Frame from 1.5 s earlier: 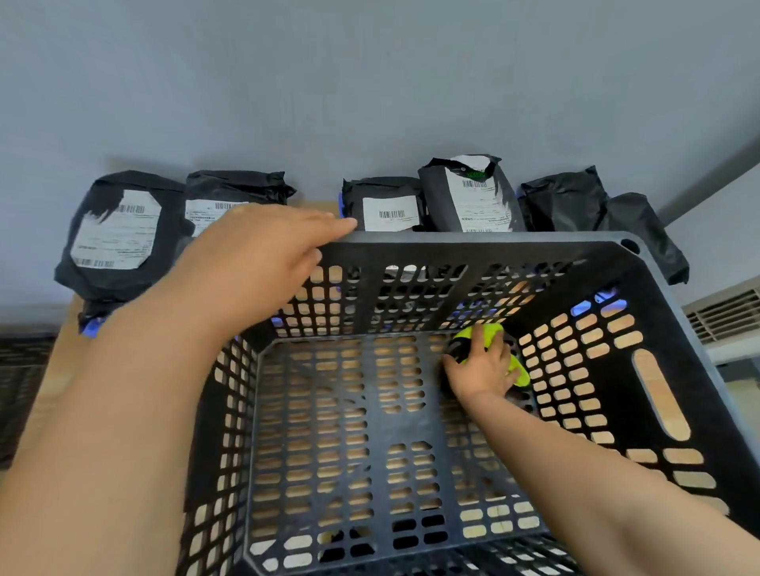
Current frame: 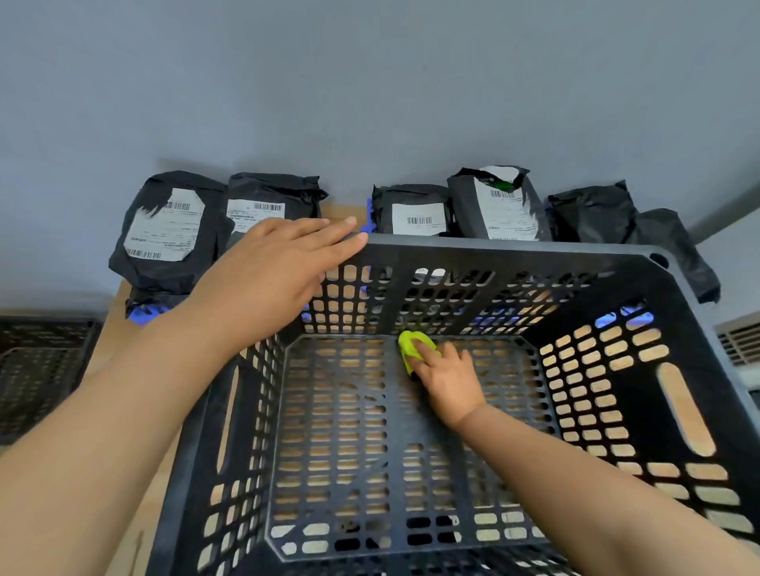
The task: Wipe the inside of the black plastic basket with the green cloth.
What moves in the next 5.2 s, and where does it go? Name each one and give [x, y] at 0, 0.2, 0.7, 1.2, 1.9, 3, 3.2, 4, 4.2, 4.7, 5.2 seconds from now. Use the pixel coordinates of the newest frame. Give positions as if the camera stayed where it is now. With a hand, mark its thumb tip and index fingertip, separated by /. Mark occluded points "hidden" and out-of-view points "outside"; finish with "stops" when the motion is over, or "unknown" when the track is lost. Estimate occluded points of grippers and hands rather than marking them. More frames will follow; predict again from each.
black plastic basket: [422, 416] [428, 421] [426, 422] [420, 424] [422, 422] [422, 430] stops
green and black cloth: [418, 354] [469, 355] [532, 357] [425, 376] [312, 389] [504, 403] [456, 405] [346, 433] [413, 428] [534, 429] [486, 431]
right hand: [448, 411]/[424, 381] [478, 381]/[458, 351] [534, 387]/[531, 367] [417, 398]/[409, 361] [310, 416]/[287, 383] [496, 427]/[487, 395] [450, 427]/[437, 394] [360, 467]/[326, 445] [423, 459]/[396, 438] [553, 466]/[510, 422] [486, 461]/[457, 424]

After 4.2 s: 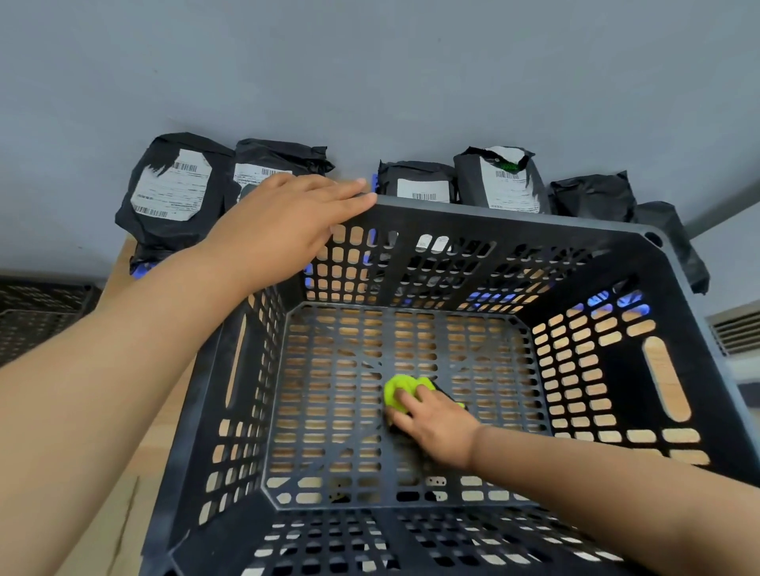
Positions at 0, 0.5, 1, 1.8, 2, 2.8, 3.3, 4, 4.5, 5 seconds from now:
green and black cloth: [407, 393] [522, 400] [476, 399] [287, 419] [318, 426] [523, 444] [457, 439] [289, 457] [459, 456] [520, 481]
right hand: [415, 422]/[390, 402] [538, 434]/[499, 393] [475, 426]/[449, 392] [302, 441]/[277, 424] [341, 442]/[305, 429] [544, 454]/[501, 427] [470, 454]/[443, 440] [309, 474]/[274, 465] [479, 466]/[437, 458] [541, 488]/[516, 472]

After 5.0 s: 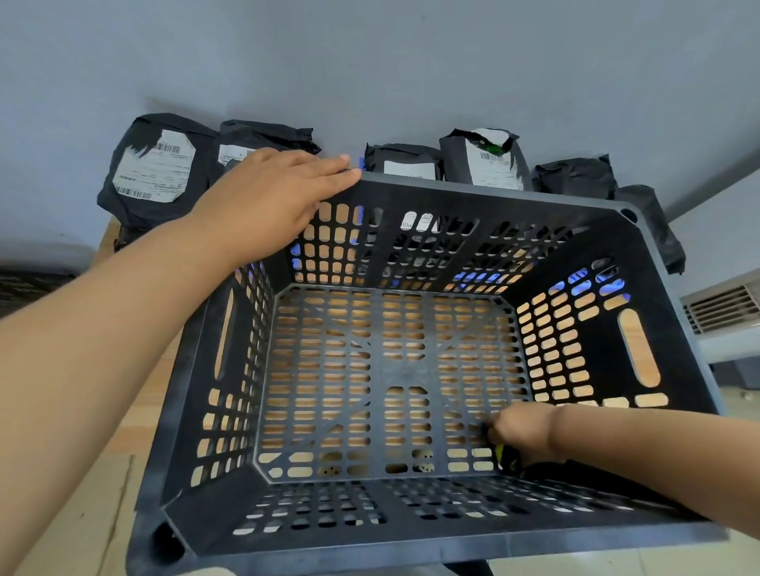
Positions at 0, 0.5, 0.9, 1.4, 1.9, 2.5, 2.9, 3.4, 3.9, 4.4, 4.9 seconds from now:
black plastic basket: [404, 366] [400, 364] [401, 367] [399, 365] [403, 365] [408, 369] [411, 367] [426, 340] [427, 326] [425, 334] [426, 345]
green and black cloth: [503, 451] [461, 450] [306, 433] [290, 458] [436, 459] [506, 456] [508, 436] [487, 299] [494, 307] [520, 392] [385, 399]
left hand: [312, 196]/[355, 161] [312, 194]/[355, 161] [313, 194]/[355, 160] [304, 191]/[354, 157] [307, 195]/[356, 160] [309, 195]/[357, 160] [316, 203]/[358, 164] [388, 224]/[411, 174] [381, 213]/[407, 173] [377, 200]/[410, 167] [381, 201]/[414, 168]
right hand: [523, 457]/[500, 444] [464, 455]/[446, 442] [310, 437]/[303, 405] [317, 465]/[292, 457] [467, 466]/[447, 449] [541, 454]/[509, 445] [529, 420]/[520, 415] [499, 317]/[489, 306] [499, 319]/[495, 303] [504, 415]/[495, 412] [403, 410]/[381, 389]

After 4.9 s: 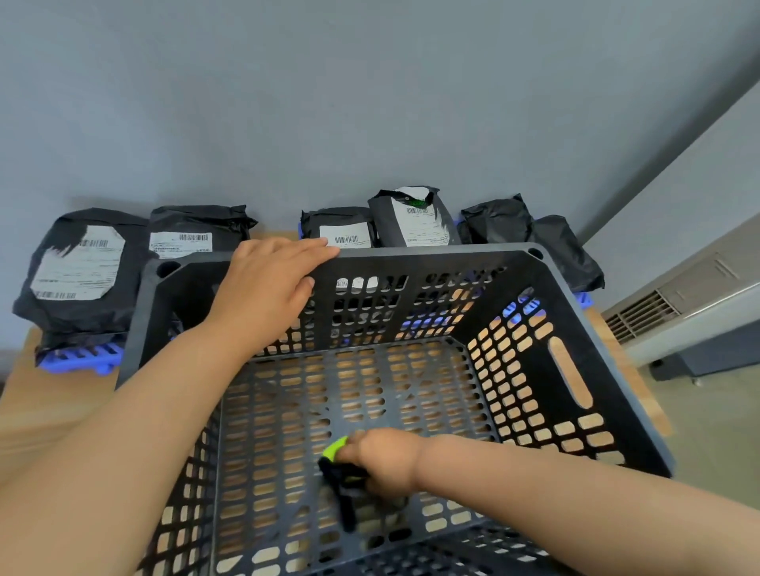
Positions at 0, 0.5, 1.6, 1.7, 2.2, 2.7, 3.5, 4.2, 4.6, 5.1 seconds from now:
green and black cloth: [344, 469] [374, 374] [395, 355] [379, 340] [393, 353] [395, 347] [426, 350] [531, 336] [642, 310] [608, 292]
left hand: [307, 275]/[334, 241] [343, 287]/[346, 252] [352, 271]/[363, 270] [350, 271]/[361, 271] [394, 295]/[419, 284] [380, 301]/[428, 266] [368, 237]/[302, 197] [500, 301]/[516, 208] [634, 298]/[639, 247] [614, 262]/[599, 237]
right hand: [364, 477]/[340, 458] [391, 391]/[379, 367] [435, 308]/[433, 332] [440, 299]/[448, 330] [417, 284]/[430, 264] [441, 314]/[449, 274] [468, 295]/[473, 258] [562, 333]/[569, 269] [658, 283]/[668, 271] [616, 297]/[612, 277]

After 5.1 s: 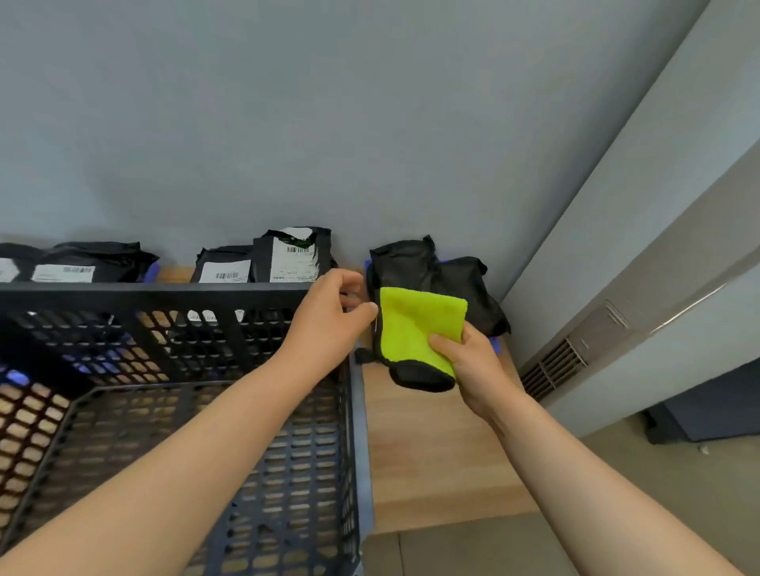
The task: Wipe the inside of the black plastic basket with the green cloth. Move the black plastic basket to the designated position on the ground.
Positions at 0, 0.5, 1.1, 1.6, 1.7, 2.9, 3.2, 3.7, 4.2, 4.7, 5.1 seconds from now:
black plastic basket: [166, 439] [166, 439] [166, 439] [166, 439] [187, 460] [140, 500] outside outside outside outside outside
green and black cloth: [419, 335] [403, 424] [400, 451] [400, 451] [400, 451] hidden hidden hidden hidden hidden hidden
left hand: [373, 303]/[366, 277] [321, 343]/[327, 322] [244, 395]/[257, 369] outside outside outside unknown
right hand: [428, 341]/[427, 320] [414, 419]/[416, 409] [381, 334]/[361, 326] [192, 314]/[160, 312] [177, 312]/[148, 305] [60, 356]/[78, 363] outside outside outside outside outside

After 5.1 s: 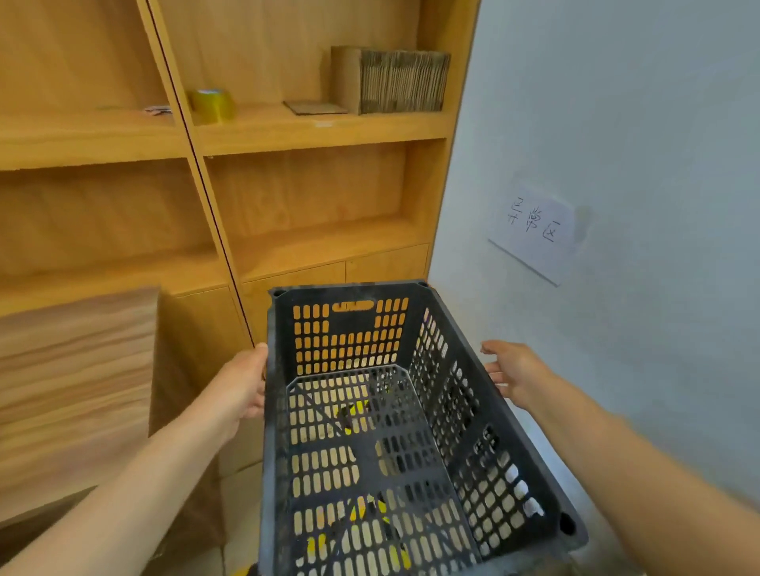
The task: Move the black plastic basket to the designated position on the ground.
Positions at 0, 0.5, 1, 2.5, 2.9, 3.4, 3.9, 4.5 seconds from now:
black plastic basket: [386, 433] [413, 357] [430, 335] [434, 349] [430, 353] [427, 354] stops
left hand: [267, 342]/[267, 354] [344, 301]/[351, 323] [375, 308]/[377, 324] [397, 355]/[397, 357] [382, 347]/[392, 337] [375, 346]/[390, 341] [374, 351]/[389, 345] [367, 355]/[387, 347]
right hand: [482, 345]/[479, 353] [486, 319]/[481, 325] [480, 312]/[477, 314] [474, 336]/[476, 336] [435, 382]/[438, 384] [415, 411]/[413, 398] [420, 418]/[416, 405] [420, 418]/[416, 407]

